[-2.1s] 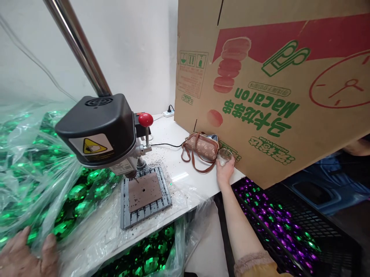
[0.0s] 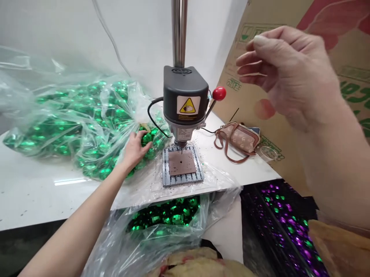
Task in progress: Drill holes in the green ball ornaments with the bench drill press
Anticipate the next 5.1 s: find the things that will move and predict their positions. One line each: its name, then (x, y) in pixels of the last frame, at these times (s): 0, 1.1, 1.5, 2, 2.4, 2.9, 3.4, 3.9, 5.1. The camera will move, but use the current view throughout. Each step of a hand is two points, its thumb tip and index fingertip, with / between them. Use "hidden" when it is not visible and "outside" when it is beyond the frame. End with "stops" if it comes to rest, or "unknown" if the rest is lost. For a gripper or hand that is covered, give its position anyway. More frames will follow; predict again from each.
drill press lever with red knob: (217, 97) (217, 97) (217, 97) (216, 97) (213, 109) (210, 124) (209, 130) (209, 132) (210, 117)
green ball ornament: (146, 138) (168, 159) (176, 157) (181, 160) (182, 159) (182, 160) (182, 160) (182, 160) (177, 190)
left hand: (151, 142)/(147, 133) (172, 161)/(168, 152) (179, 161)/(175, 151) (184, 165)/(180, 153) (186, 165)/(181, 153) (185, 166)/(180, 153) (185, 166)/(180, 153) (185, 166)/(180, 154) (181, 196)/(179, 183)
right hand: (249, 44)/(248, 52) (228, 68)/(230, 68) (219, 70)/(219, 70) (211, 75)/(214, 78) unknown

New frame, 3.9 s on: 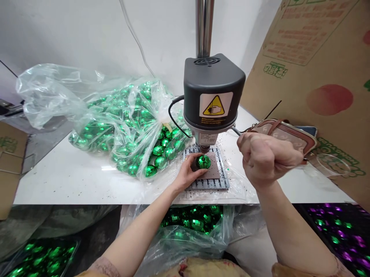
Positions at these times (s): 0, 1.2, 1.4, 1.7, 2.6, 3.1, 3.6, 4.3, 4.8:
drill press lever with red knob: (241, 135) (244, 117) (242, 117) (241, 119) (242, 119) (242, 120) (243, 120) (241, 131) (241, 133)
green ball ornament: (203, 162) (197, 195) hidden hidden hidden hidden hidden hidden hidden
green ball ornament: hidden hidden hidden hidden (193, 155) (199, 158) (204, 162) stops
left hand: (207, 169)/(202, 155) (202, 202)/(200, 188) (195, 235)/(197, 215) (160, 152)/(165, 149) (190, 150)/(189, 147) (202, 160)/(196, 148) (208, 168)/(202, 154) stops
right hand: (247, 140)/(259, 163) (254, 72)/(257, 109) (254, 73)/(258, 110) (249, 76)/(257, 109) (254, 71)/(256, 109) (257, 64)/(255, 110) (257, 68)/(258, 109) (259, 119)/(262, 151) (248, 139)/(260, 161)

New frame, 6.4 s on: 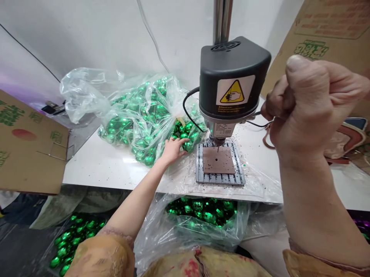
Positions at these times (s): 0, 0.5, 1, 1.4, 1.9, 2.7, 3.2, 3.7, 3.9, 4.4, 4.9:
drill press lever with red knob: (262, 112) (265, 113) (270, 114) (271, 114) (271, 114) (266, 120) (262, 122) (263, 119) (267, 114) stops
green ball ornament: (187, 145) (181, 142) (206, 153) (212, 151) (217, 155) (219, 155) (218, 155) (218, 156) (213, 159) hidden hidden
left hand: (185, 150)/(188, 140) (188, 143)/(180, 136) (210, 156)/(206, 145) (216, 157)/(211, 141) (220, 162)/(215, 147) (222, 160)/(215, 148) (221, 161)/(215, 149) (222, 160)/(215, 149) (218, 165)/(210, 156) (185, 203)/(193, 199) (188, 145)/(185, 137)
right hand: (290, 61)/(283, 106) (290, 59)/(279, 106) (298, 56)/(287, 107) (307, 55)/(287, 105) (305, 56)/(288, 108) (286, 111)/(284, 144) (270, 131)/(280, 154) (277, 111)/(280, 143) (289, 63)/(287, 112) (292, 68)/(284, 113) (294, 68)/(286, 115)

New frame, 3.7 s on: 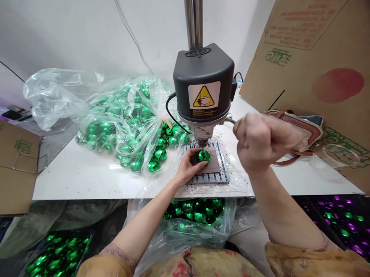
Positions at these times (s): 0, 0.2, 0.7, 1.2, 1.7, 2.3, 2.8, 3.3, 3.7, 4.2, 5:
green ball ornament: hidden hidden hidden (171, 146) (197, 152) (203, 157) (204, 156) (204, 157) (204, 157) hidden hidden
left hand: (208, 161)/(201, 150) (204, 166)/(196, 157) (174, 207)/(182, 202) (174, 149)/(171, 141) (198, 154)/(192, 146) (207, 164)/(201, 151) (208, 163)/(201, 150) (208, 163)/(201, 151) (209, 163)/(201, 151) (181, 227)/(191, 219) (151, 168)/(160, 161)
right hand: (244, 115)/(251, 143) (247, 73)/(252, 116) (251, 77)/(250, 117) (253, 78)/(252, 119) (252, 78)/(252, 120) (254, 80)/(251, 121) (250, 113)/(255, 144) (243, 132)/(249, 154) (247, 111)/(251, 142) (250, 78)/(252, 119) (253, 84)/(251, 124)

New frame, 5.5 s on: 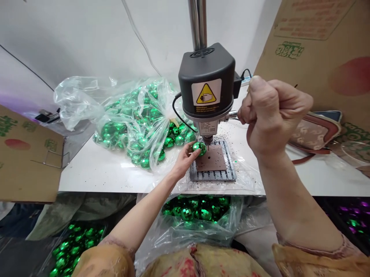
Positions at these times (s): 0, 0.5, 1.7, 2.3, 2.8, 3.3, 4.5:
green ball ornament: (199, 148) (203, 148) (210, 149) (212, 152) (212, 152) (211, 152) hidden
left hand: (200, 149)/(197, 142) (204, 151)/(198, 143) (210, 157)/(206, 145) (215, 159)/(208, 148) (215, 159)/(208, 148) (215, 160)/(208, 148) (190, 188)/(197, 184)
right hand: (250, 79)/(254, 118) (254, 78)/(255, 119) (256, 79)/(256, 118) (253, 87)/(255, 124) (251, 115)/(257, 141) (244, 132)/(256, 150) (256, 80)/(256, 119)

